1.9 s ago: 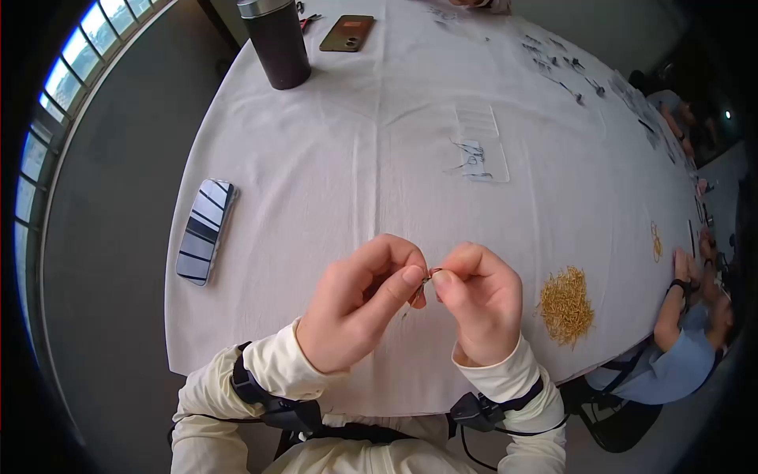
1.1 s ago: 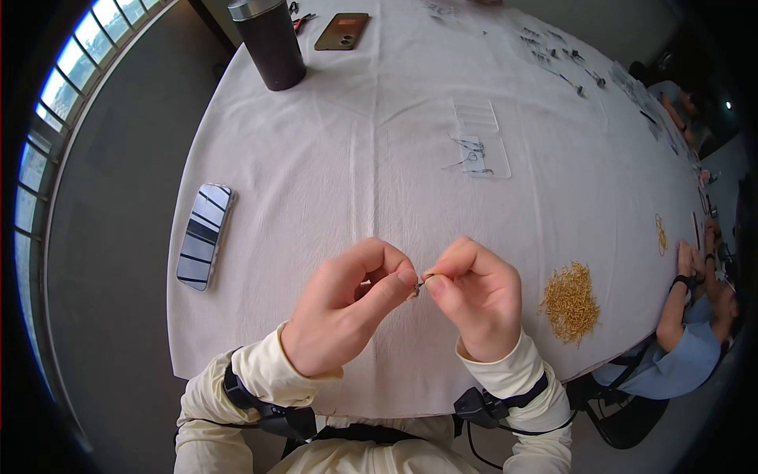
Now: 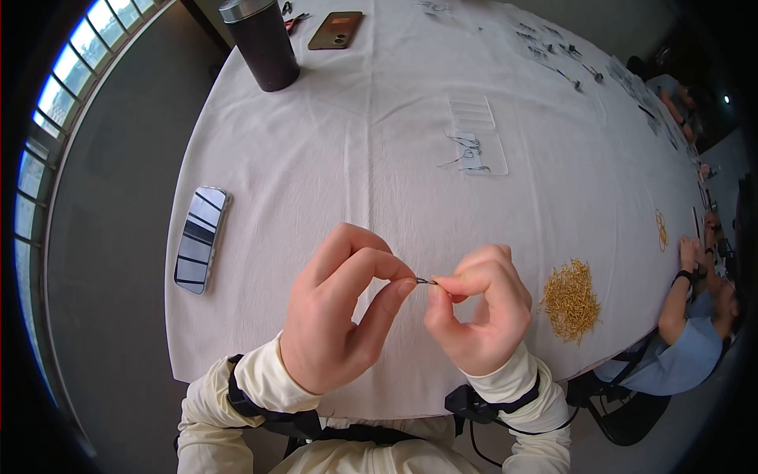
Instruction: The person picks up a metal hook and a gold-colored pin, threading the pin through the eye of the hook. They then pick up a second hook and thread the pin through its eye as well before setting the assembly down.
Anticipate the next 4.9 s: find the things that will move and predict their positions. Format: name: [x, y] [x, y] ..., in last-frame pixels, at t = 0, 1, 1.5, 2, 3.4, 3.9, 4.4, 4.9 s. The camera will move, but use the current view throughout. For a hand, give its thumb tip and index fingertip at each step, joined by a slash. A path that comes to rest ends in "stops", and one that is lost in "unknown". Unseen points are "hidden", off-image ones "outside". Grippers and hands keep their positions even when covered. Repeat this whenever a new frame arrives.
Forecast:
right hand: [430, 289]/[443, 287] [432, 279]/[424, 267] [432, 279]/[425, 275] [428, 284]/[436, 279] [430, 290]/[439, 283] [428, 289]/[436, 285] stops

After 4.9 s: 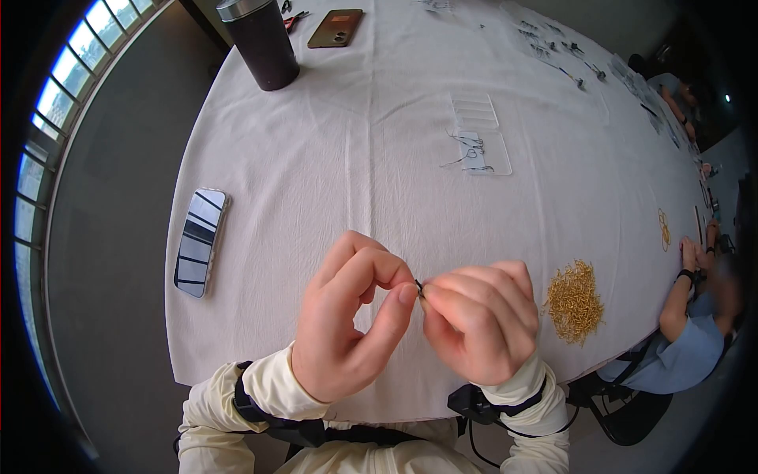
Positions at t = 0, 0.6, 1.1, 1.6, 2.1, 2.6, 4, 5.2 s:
dark metal hook with thin line: [419, 288] [421, 294] [425, 297] [424, 301] [428, 306] [430, 306] [429, 294] [432, 286]

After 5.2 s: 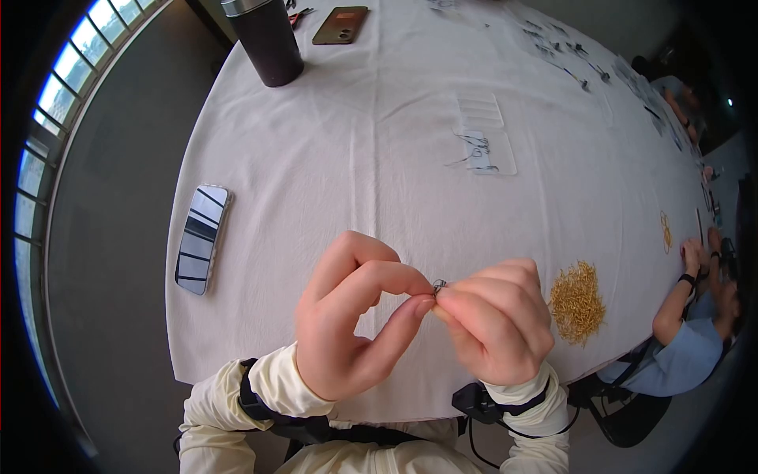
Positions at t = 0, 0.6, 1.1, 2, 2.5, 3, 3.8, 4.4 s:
dark metal hook with thin line: [438, 286] [433, 296] [436, 291] [441, 284] [428, 283] [438, 294] [435, 299] [445, 311]
left hand: [414, 301]/[418, 290] [411, 302]/[411, 291] [418, 308]/[419, 297] [413, 271]/[415, 280] [401, 262]/[408, 272] [423, 303]/[421, 278] [417, 302]/[425, 288] [419, 316]/[429, 304]
right hand: [435, 302]/[447, 290] [450, 302]/[457, 293] [449, 298]/[452, 289] [463, 277]/[469, 280] [440, 294]/[440, 278] [452, 291]/[458, 284] [443, 294]/[451, 287] [446, 300]/[454, 288]

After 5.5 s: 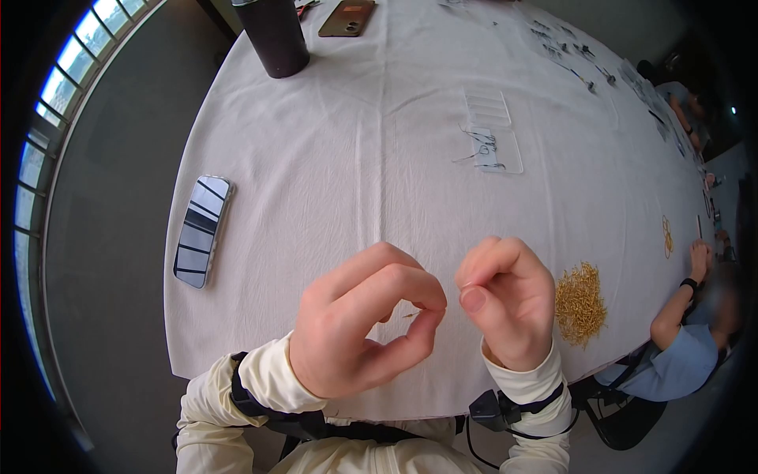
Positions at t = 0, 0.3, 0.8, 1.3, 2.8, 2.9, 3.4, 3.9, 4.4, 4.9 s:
small gold-colored pin: [409, 315] hidden hidden hidden [440, 285] [439, 288] [445, 314] [435, 273] [443, 272] [441, 289]
dark metal hook with thin line: [444, 297] [441, 294] [438, 290] [448, 290] [488, 268] [486, 266] [460, 275] [456, 271] [452, 267] hidden
left hand: [419, 313]/[431, 304] [419, 301]/[414, 273] [425, 291]/[411, 268] [425, 296]/[419, 273] [413, 288]/[422, 286] [413, 289]/[425, 287] [421, 314]/[436, 312] [410, 281]/[418, 276] [423, 283]/[425, 270] [421, 297]/[423, 289]
right hand: [462, 296]/[472, 286] [464, 296]/[455, 269] [445, 309]/[438, 294] [464, 297]/[464, 291] [499, 273]/[504, 266] [497, 267]/[502, 264] [473, 268]/[478, 266] [443, 277]/[443, 271] [464, 266]/[459, 256] [452, 276]/[454, 271]

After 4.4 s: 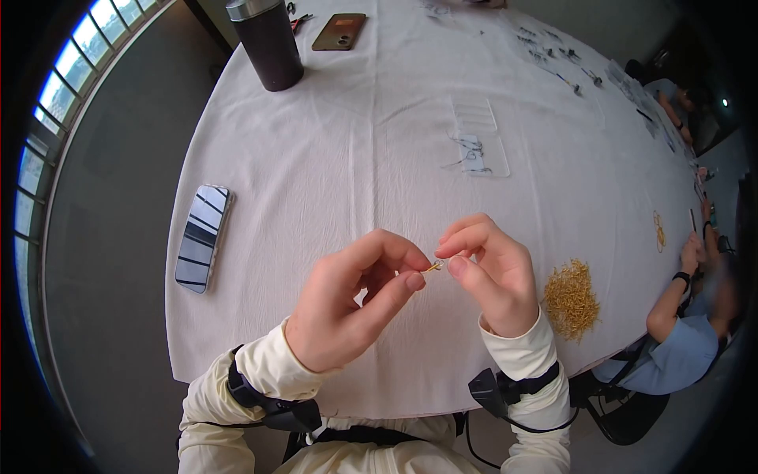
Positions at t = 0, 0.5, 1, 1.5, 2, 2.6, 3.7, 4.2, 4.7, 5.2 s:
small gold-colored pin: [431, 269] [431, 285] [404, 239] [398, 220] [410, 243] [413, 248] [415, 255] [413, 258] hidden hidden
dark metal hook with thin line: hidden hidden [479, 169] [466, 223] [425, 268] [425, 278] [433, 271] [423, 273] [414, 276] [409, 280]
left hand: [413, 279]/[414, 268] [412, 293]/[413, 286] [389, 247]/[391, 244] [386, 230]/[386, 230] [396, 255]/[396, 250] [396, 258]/[399, 251] [401, 260]/[404, 246] [397, 262]/[398, 258] [406, 265]/[403, 261] [406, 266]/[403, 266]
right hand: [451, 263]/[446, 254] [440, 273]/[442, 268] [479, 177]/[478, 164] [468, 200]/[470, 191] [429, 249]/[445, 234] [425, 257]/[443, 241] [426, 257]/[429, 248] [431, 251]/[426, 249] [426, 255]/[424, 254] [426, 256]/[426, 252]

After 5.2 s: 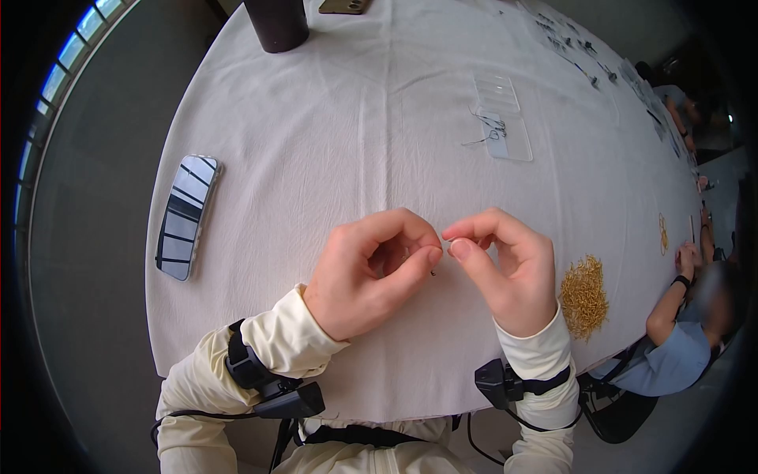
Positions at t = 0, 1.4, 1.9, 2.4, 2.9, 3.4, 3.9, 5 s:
dark metal hook with thin line: hidden hidden hidden [416, 225] [422, 244] [424, 248] [434, 235] hidden
dark metal hook with thin line: [432, 273] hidden hidden [419, 228] [427, 245] [430, 251] [460, 241] [456, 255]
left hand: [429, 256]/[424, 256] [433, 261]/[425, 261] [437, 265]/[425, 263] [404, 208]/[408, 219] [402, 209]/[415, 224] [403, 213]/[416, 227] [413, 224]/[417, 229] [436, 266]/[433, 258]
right hand: [455, 246]/[454, 240] [455, 249]/[461, 247] [459, 254]/[466, 252] [456, 243]/[458, 235] [435, 253]/[432, 235] [436, 256]/[437, 244] [469, 247]/[466, 244] [464, 258]/[469, 254]

